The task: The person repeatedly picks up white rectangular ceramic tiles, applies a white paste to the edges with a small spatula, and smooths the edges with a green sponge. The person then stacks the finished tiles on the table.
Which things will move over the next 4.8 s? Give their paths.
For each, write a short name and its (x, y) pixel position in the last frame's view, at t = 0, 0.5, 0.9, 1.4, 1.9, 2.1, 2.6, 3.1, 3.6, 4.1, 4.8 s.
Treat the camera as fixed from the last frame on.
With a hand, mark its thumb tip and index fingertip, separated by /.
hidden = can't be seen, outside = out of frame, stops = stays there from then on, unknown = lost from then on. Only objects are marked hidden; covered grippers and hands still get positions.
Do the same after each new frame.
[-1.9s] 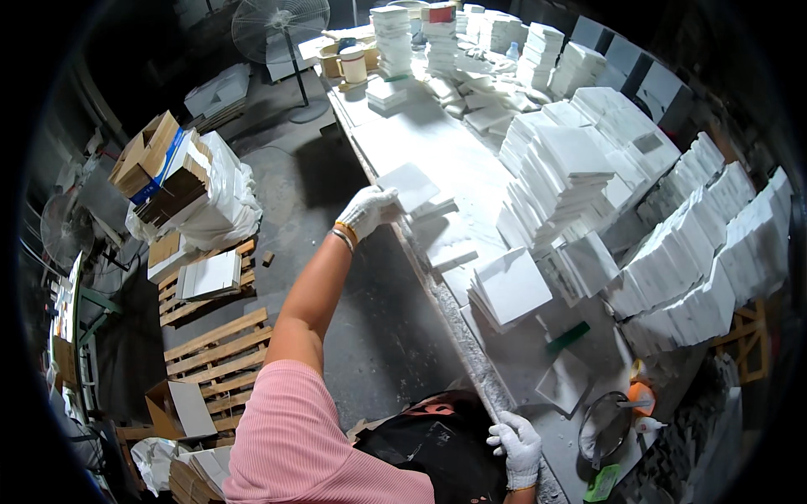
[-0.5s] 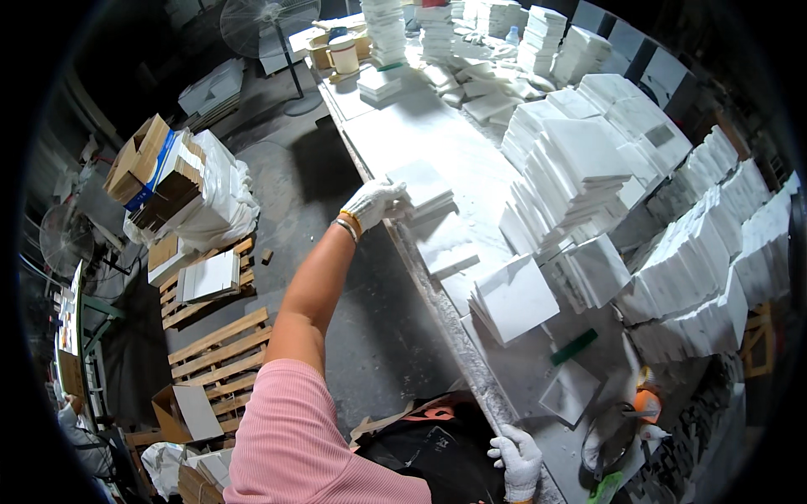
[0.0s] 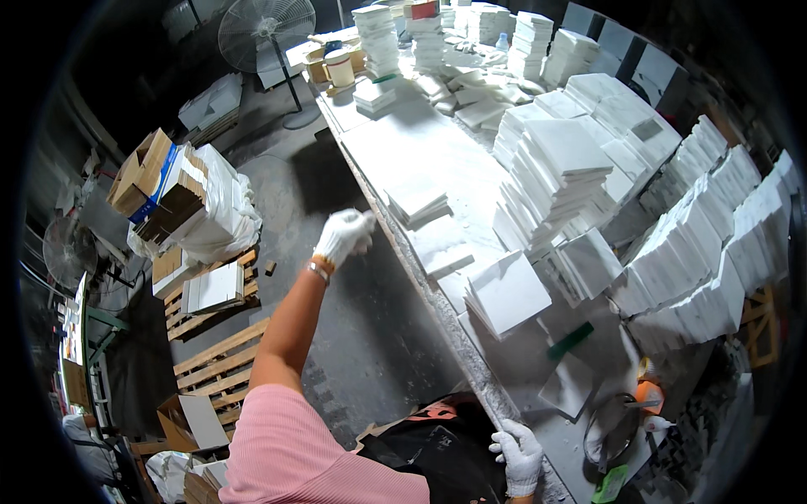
white square tile with grey veins: (570, 386) (570, 386) (570, 386) (566, 384) (552, 399) (553, 428) (537, 479) (534, 489) (529, 486) (528, 484) (540, 474)
left hand: (372, 213)/(369, 228) (477, 404)/(483, 393) (507, 407)/(519, 384) (538, 399)/(543, 381) (512, 387)/(520, 371) (511, 405)/(522, 387) (528, 475)/(536, 463) (518, 488)/(536, 470) (491, 419)/(514, 444) (516, 449)/(524, 454) (529, 454)/(539, 444)
right hand: (502, 436)/(505, 424) (512, 450)/(514, 438) (562, 448)/(583, 434) (554, 410)/(583, 398) (555, 419)/(555, 411) (552, 450)/(556, 443) (561, 479)/(555, 473) (566, 496)/(545, 486) (542, 495)/(547, 487) (552, 495)/(553, 484) (510, 503)/(559, 488)

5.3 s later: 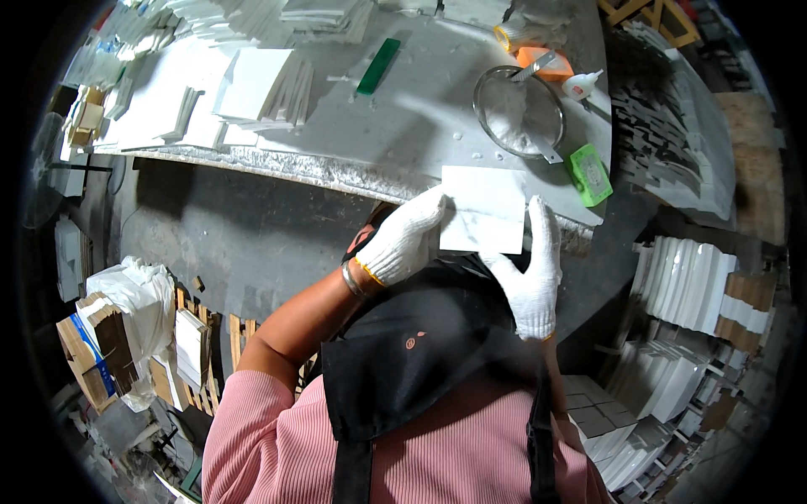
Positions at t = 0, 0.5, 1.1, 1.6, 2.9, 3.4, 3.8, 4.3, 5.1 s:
white square tile with grey veins: (483, 209) (476, 230) (467, 219) (445, 185) (398, 170) (422, 159) (451, 150) (454, 134) (461, 136)
left hand: (447, 203)/(461, 182) (461, 217)/(469, 200) (450, 209)/(461, 196) (418, 183)/(430, 166) (379, 179)/(387, 157) (401, 160)/(413, 141) (432, 150)/(435, 133) (436, 133)/(439, 119) (442, 133)/(448, 116)
right hand: (488, 250)/(536, 202) (515, 214)/(517, 179) (498, 278)/(512, 229) (492, 245)/(517, 187) (433, 191)/(439, 143) (567, 174)/(580, 159) (538, 155)/(546, 143) (570, 158)/(565, 147) (573, 170)/(566, 158)

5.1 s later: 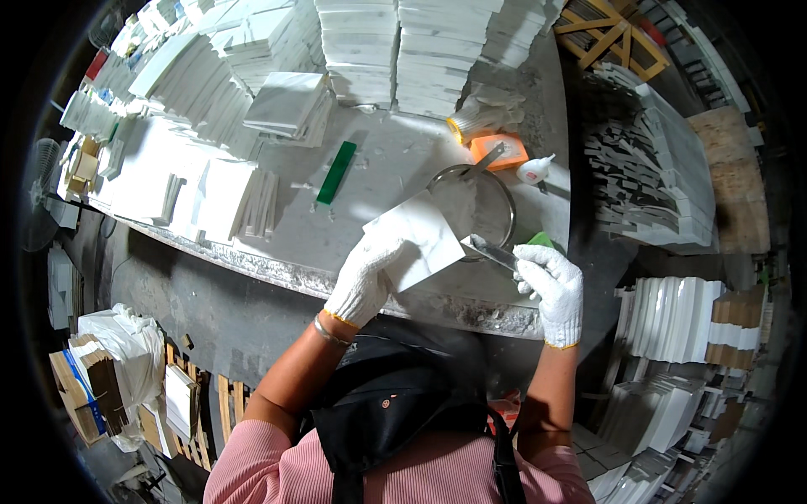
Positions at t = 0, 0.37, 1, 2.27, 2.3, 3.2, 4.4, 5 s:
white square tile with grey veins: (414, 242) (417, 242) (428, 250) (416, 240) (416, 240) (421, 247) (424, 253) (428, 259)
small metal spatula: (493, 253) (491, 254) (494, 249) (494, 246) (494, 247) (498, 251) (491, 276) (490, 260)
left hand: (394, 243)/(403, 221) (397, 241)/(406, 223) (408, 251)/(416, 223) (398, 236)/(406, 220) (398, 236)/(406, 220) (404, 245)/(411, 220) (406, 250)/(416, 228) (413, 258)/(423, 235)
right hand: (524, 265)/(518, 251) (518, 267)/(515, 252) (521, 264)/(518, 249) (524, 259)/(519, 246) (523, 261)/(518, 247) (523, 268)/(521, 251) (514, 284)/(506, 270) (514, 269)/(507, 253)

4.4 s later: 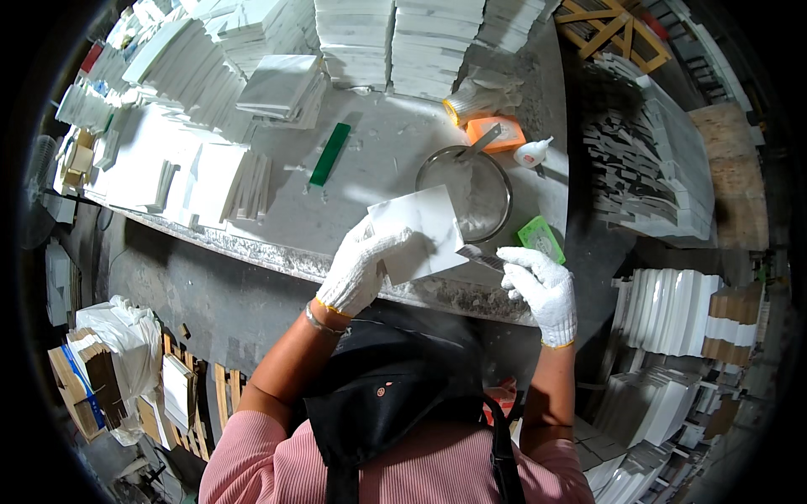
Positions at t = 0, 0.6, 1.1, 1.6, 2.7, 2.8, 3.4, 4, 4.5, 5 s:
small metal spatula: (487, 260) (486, 243) (504, 228) (495, 229) (495, 229) (495, 229) (495, 229) (495, 229) (495, 229) hidden
small white glue bottle: (532, 154) (532, 154) (532, 154) (532, 154) (514, 259) (513, 258) (512, 258) (511, 255) stops
right hand: (511, 268)/(503, 253) (511, 253)/(504, 236) (522, 241)/(516, 227) (545, 175)/(559, 164) (506, 275)/(511, 250) (506, 274)/(511, 249) (504, 273)/(509, 248) (502, 269)/(508, 245) stops

